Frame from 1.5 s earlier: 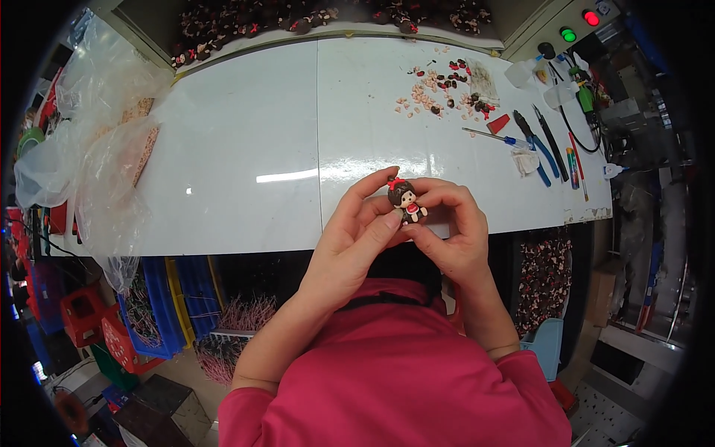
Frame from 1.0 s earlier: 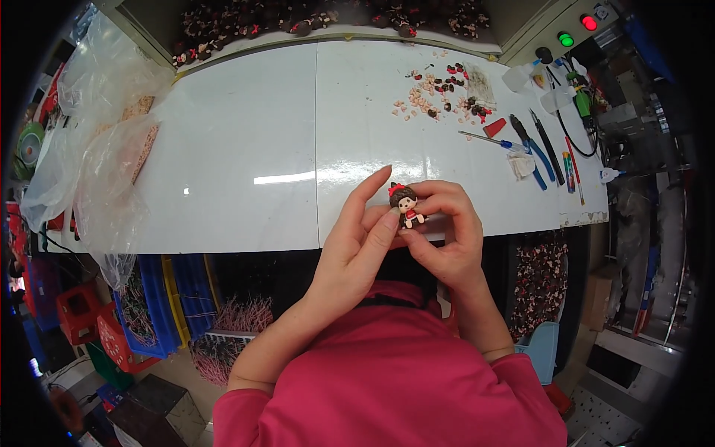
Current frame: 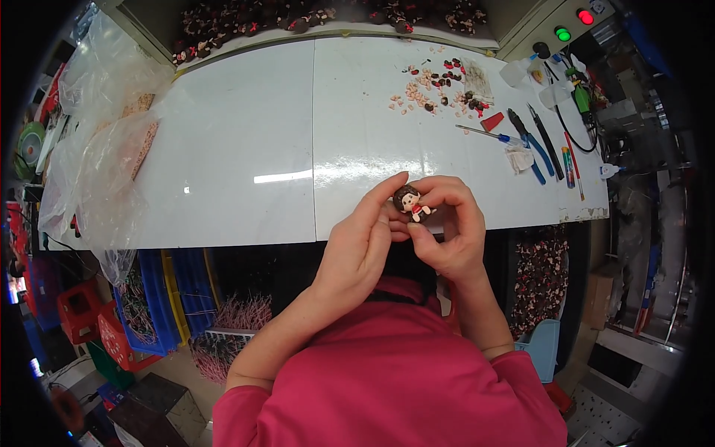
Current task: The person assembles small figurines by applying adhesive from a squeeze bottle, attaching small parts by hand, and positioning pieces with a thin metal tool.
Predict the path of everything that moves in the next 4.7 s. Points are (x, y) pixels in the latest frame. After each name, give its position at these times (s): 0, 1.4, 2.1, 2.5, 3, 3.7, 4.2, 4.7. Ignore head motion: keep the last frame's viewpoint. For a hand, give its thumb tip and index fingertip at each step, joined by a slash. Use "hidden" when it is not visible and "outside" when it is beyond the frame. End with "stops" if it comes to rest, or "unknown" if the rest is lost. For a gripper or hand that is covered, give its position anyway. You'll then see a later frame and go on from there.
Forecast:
brown figurine with red bow: (410, 203) (394, 201) (401, 208) (405, 210) (409, 208) (409, 206) (406, 199) (393, 211)
left hand: (386, 214)/(401, 175) (377, 193)/(393, 166) (385, 197)/(401, 180) (410, 224)/(412, 189) (413, 221)/(413, 189) (411, 216)/(414, 193) (408, 210)/(412, 183) (398, 229)/(397, 192)
right hand: (406, 227)/(423, 202) (393, 224)/(416, 203) (394, 230)/(419, 202) (402, 227)/(427, 202) (402, 221)/(431, 193) (405, 216)/(428, 189) (441, 212)/(465, 178) (511, 71)/(524, 73)

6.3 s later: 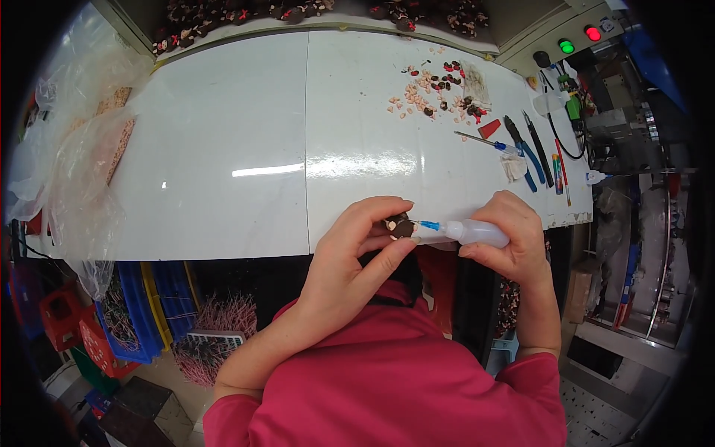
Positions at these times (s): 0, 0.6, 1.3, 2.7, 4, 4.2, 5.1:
brown figurine with red bow: (400, 226) (400, 229) (400, 223) (407, 220) (414, 216) (416, 209) (405, 225)
squeeze bottle with blue nozzle: (474, 232) (474, 235) (539, 79) (513, 72) stops
left hand: (406, 245)/(406, 209) (406, 247)/(406, 212) (402, 242)/(404, 207) (410, 237)/(407, 202) (419, 232)/(416, 204) (424, 225)/(417, 198) (408, 250)/(401, 226)
right hand: (457, 255)/(476, 223) (455, 257)/(475, 227) (527, 85)/(532, 80) (400, 232)/(429, 203) (408, 226)/(435, 207) (410, 222)/(435, 200) (392, 230)/(423, 207)

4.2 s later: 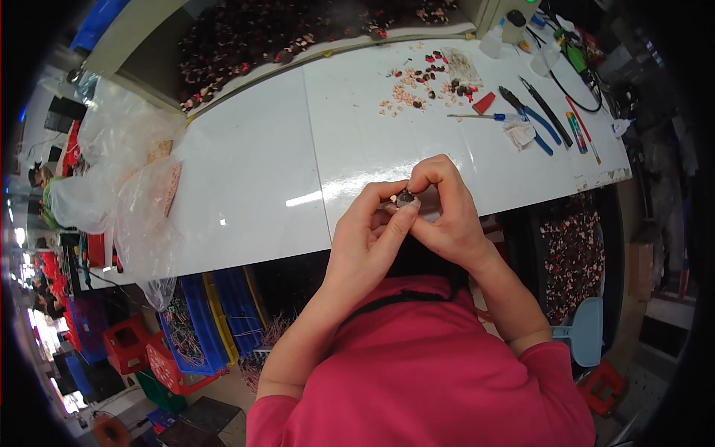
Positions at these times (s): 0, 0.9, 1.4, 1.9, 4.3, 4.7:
brown figurine with red bow: (403, 199) (396, 215) (396, 227) (395, 207) (410, 212) (411, 212)
left hand: (410, 212)/(405, 190) (394, 235)/(391, 216) (397, 245)/(394, 223) (403, 214)/(398, 193) (416, 224)/(409, 201) unknown
right hand: (403, 212)/(416, 188) (392, 222)/(411, 197) (389, 237)/(415, 213) (397, 220)/(410, 198) unknown

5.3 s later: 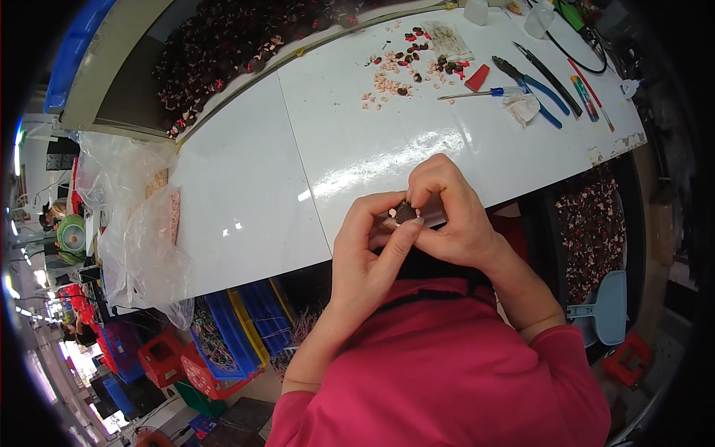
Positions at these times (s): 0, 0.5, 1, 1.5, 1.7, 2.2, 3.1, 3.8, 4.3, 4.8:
brown figurine with red bow: (403, 212) (402, 189) (405, 196) (399, 205) (402, 203) (405, 204) (389, 198) (388, 201) (387, 203) (392, 205)
left hand: (414, 226)/(402, 201) (409, 199)/(401, 180) (414, 207)/(404, 184) (409, 220)/(399, 195) (411, 215)/(401, 190) (414, 219)/(405, 192) (399, 213)/(392, 182) (395, 210)/(376, 167) (403, 214)/(388, 183) (405, 216)/(392, 186)

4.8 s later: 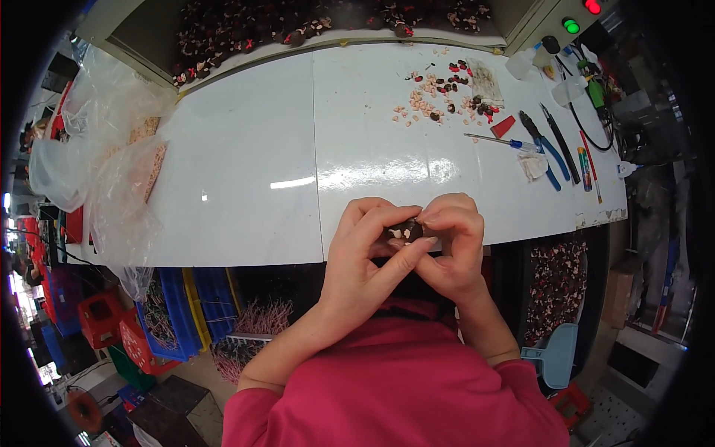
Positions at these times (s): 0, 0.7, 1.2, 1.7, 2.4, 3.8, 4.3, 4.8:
brown figurine with red bow: (408, 231) (412, 232) (389, 223) (386, 210) (389, 219) (400, 224) stops
left hand: (418, 245)/(413, 212) (415, 254)/(399, 222) (362, 264)/(365, 236) (371, 244)/(367, 223) (363, 223)/(378, 194) (380, 232)/(392, 196) (376, 229)/(396, 195) (382, 233)/(392, 193)
right hand: (402, 245)/(431, 218) (401, 252)/(431, 219) (420, 227)/(419, 192) (419, 220)/(424, 192) (379, 248)/(406, 216) (387, 251)/(412, 227) (387, 251)/(412, 227) (388, 252)/(418, 224)

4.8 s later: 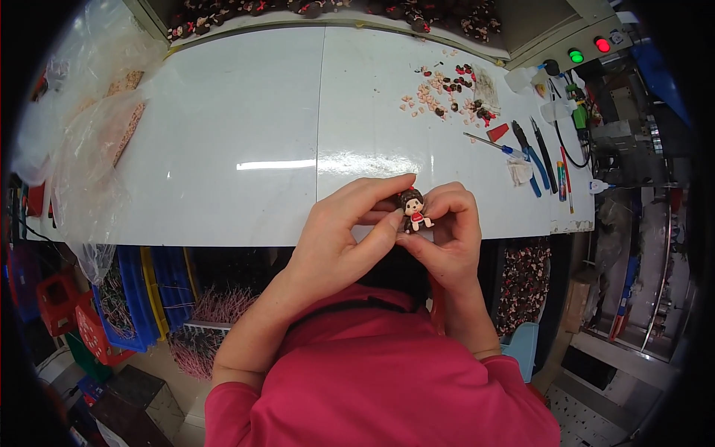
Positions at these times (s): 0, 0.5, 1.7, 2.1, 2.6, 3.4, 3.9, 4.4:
brown figurine with red bow: (414, 211) (417, 214) (416, 204) (432, 204) hidden hidden hidden hidden
left hand: (395, 219)/(408, 179) (395, 222)/(412, 186) (394, 214)/(403, 173) (405, 226)/(420, 195) outside (354, 345)/(357, 337) (284, 172)/(287, 144) (289, 171)/(292, 144)
right hand: (392, 239)/(427, 213) (398, 242)/(431, 210) (401, 233)/(430, 208) (425, 229)/(453, 206) (564, 304)/(574, 296) (474, 80)/(469, 67) outside outside

